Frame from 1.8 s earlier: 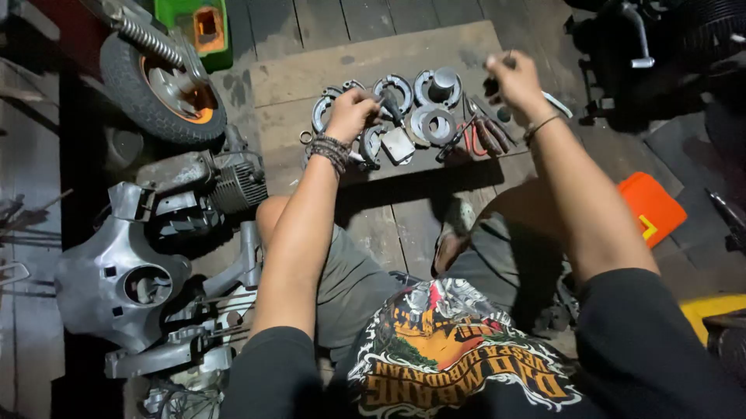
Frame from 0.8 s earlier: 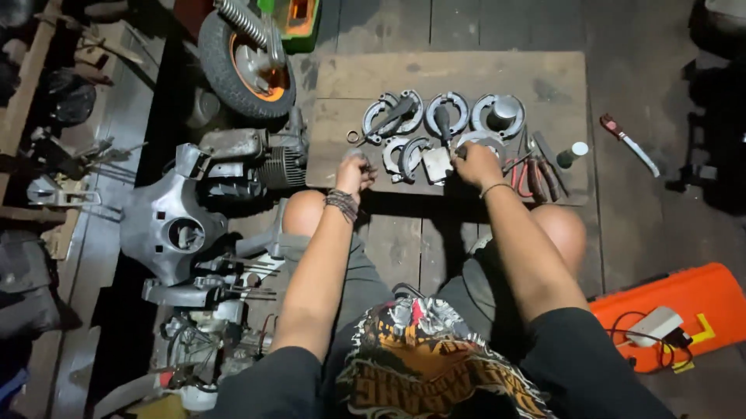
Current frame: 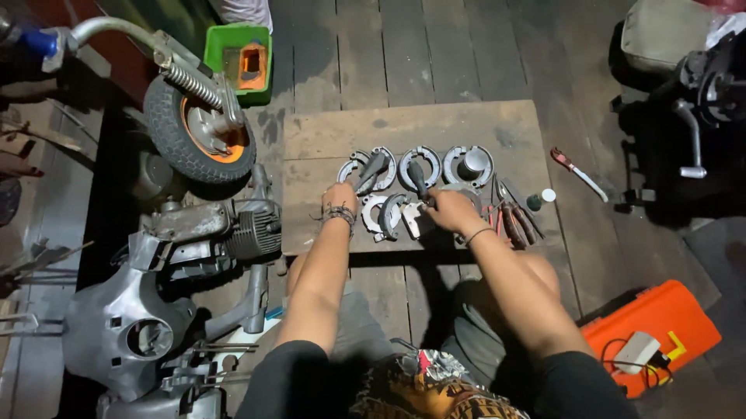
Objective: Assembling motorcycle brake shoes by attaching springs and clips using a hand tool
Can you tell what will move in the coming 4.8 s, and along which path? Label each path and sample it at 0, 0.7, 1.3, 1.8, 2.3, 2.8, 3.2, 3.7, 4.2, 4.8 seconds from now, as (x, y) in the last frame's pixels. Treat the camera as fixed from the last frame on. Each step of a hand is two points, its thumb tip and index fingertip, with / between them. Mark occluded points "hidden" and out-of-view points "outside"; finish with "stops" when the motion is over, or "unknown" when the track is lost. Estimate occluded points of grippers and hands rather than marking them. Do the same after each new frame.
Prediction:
short dark metal shaft: (429, 201) (450, 193) (432, 228) (440, 221) (438, 216) (428, 222) (431, 219) (438, 214) (433, 222) (432, 223)
dark gray piece of sandpaper: (372, 170) (429, 210) (408, 212) (416, 204) (421, 202) (407, 208) (408, 203) (417, 199) (412, 209) (409, 210)
left hand: (350, 192)/(346, 189) (431, 222)/(430, 215) (411, 224)/(416, 218) (409, 223)/(415, 227) (403, 215)/(405, 228) (399, 213)/(404, 215) (398, 213)/(406, 224) (402, 216)/(407, 230) stops
right hand: (427, 209)/(427, 197) (441, 190)/(440, 191) (427, 232)/(429, 223) (435, 224)/(436, 214) (430, 218)/(433, 210) (422, 228)/(425, 220) (423, 226)/(425, 216) (429, 217)/(434, 211) (423, 224)/(428, 219) (421, 227)/(425, 224)

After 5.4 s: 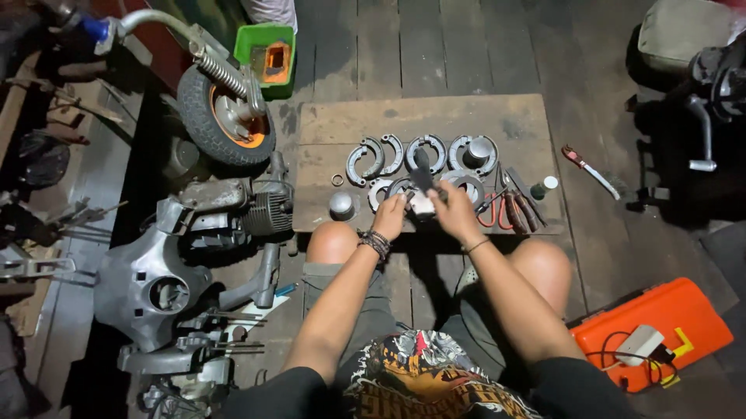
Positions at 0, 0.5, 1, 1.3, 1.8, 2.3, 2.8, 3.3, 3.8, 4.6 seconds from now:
short dark metal shaft: (436, 192) (427, 200) (431, 196) (430, 193) (430, 195) (427, 199) (418, 202) stops
dark gray piece of sandpaper: (418, 183) (407, 189) (414, 184) (414, 184) (415, 184) (411, 189) (403, 193) stops
left hand: (402, 194)/(408, 208) (400, 196)/(405, 210) (406, 199)/(412, 212) (405, 197)/(411, 211) (404, 196)/(409, 205) (412, 203)/(412, 214) (406, 207)/(410, 210) (394, 194)/(397, 200) (385, 189)/(392, 194) (397, 196)/(395, 196)
right hand: (426, 194)/(431, 190) (420, 201)/(423, 193) (424, 199)/(429, 193) (424, 196)/(428, 191) (426, 196)/(429, 192) (422, 201)/(425, 195) (422, 213)/(425, 208) stops

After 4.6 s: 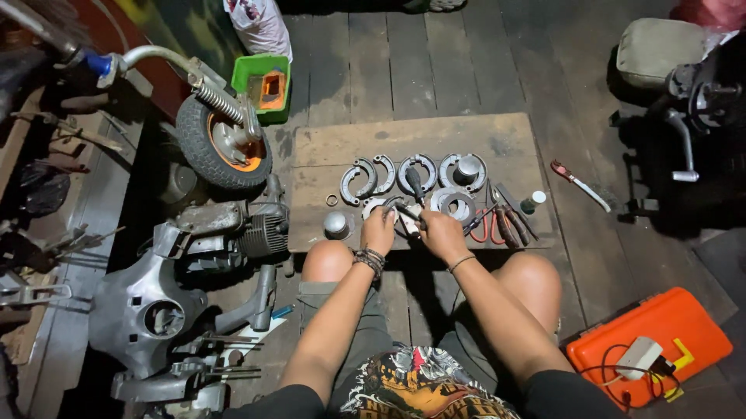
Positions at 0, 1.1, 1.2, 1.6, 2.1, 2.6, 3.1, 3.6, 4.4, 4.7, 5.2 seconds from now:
right hand: (419, 226)/(424, 223) (416, 212)/(417, 205) (411, 216)/(412, 209) (410, 221)/(411, 214) (413, 223)/(413, 216) (414, 225)/(415, 216) (416, 226)/(417, 219) (417, 227)/(415, 218) (418, 227)/(418, 223) (415, 227)/(415, 222) (414, 227)/(413, 217)

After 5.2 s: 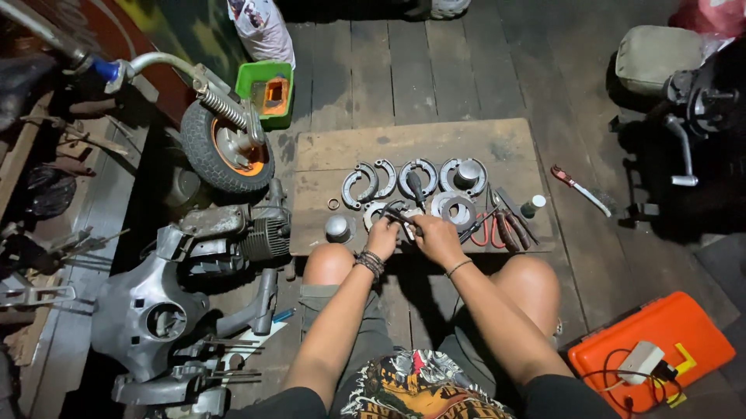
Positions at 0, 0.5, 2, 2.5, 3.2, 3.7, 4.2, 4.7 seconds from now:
left hand: (397, 222)/(398, 221) (395, 220)/(397, 217) (380, 212)/(385, 211) (386, 214)/(389, 213) (388, 215)/(391, 214) (378, 209)/(383, 210) (385, 213)/(389, 215) (392, 216)/(394, 219)

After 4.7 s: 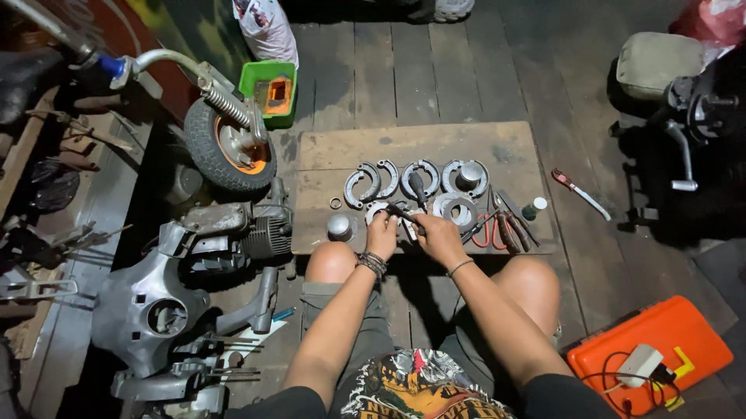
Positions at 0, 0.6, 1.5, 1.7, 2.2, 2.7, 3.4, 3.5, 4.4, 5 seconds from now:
left hand: (394, 216)/(395, 219) (379, 206)/(383, 209) (379, 208)/(383, 210) (393, 216)/(397, 218) (391, 215)/(394, 214) (380, 209)/(386, 210) (388, 210)/(396, 218) (384, 208)/(391, 217) (400, 220)/(399, 228) (399, 220)/(393, 230)

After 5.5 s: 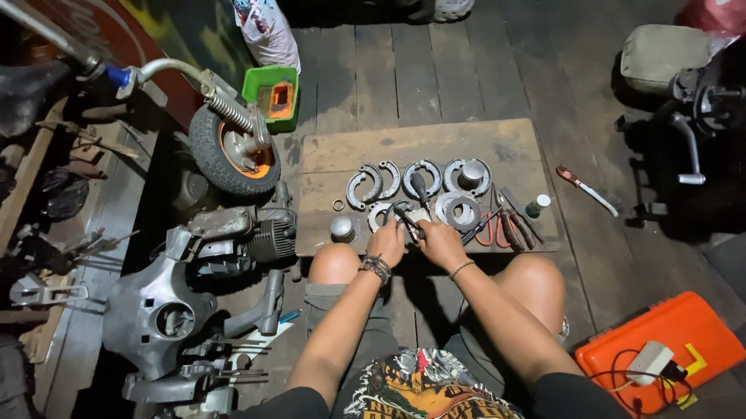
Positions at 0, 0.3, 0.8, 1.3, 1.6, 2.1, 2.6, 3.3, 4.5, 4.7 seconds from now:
left hand: (402, 220)/(397, 230) (406, 223)/(399, 231) (405, 224)/(401, 232) (399, 221)/(393, 228) (396, 220)/(395, 227) (389, 217)/(388, 225) (404, 219)/(409, 225) (403, 220)/(411, 235) (392, 214)/(398, 228) (408, 223)/(412, 238)

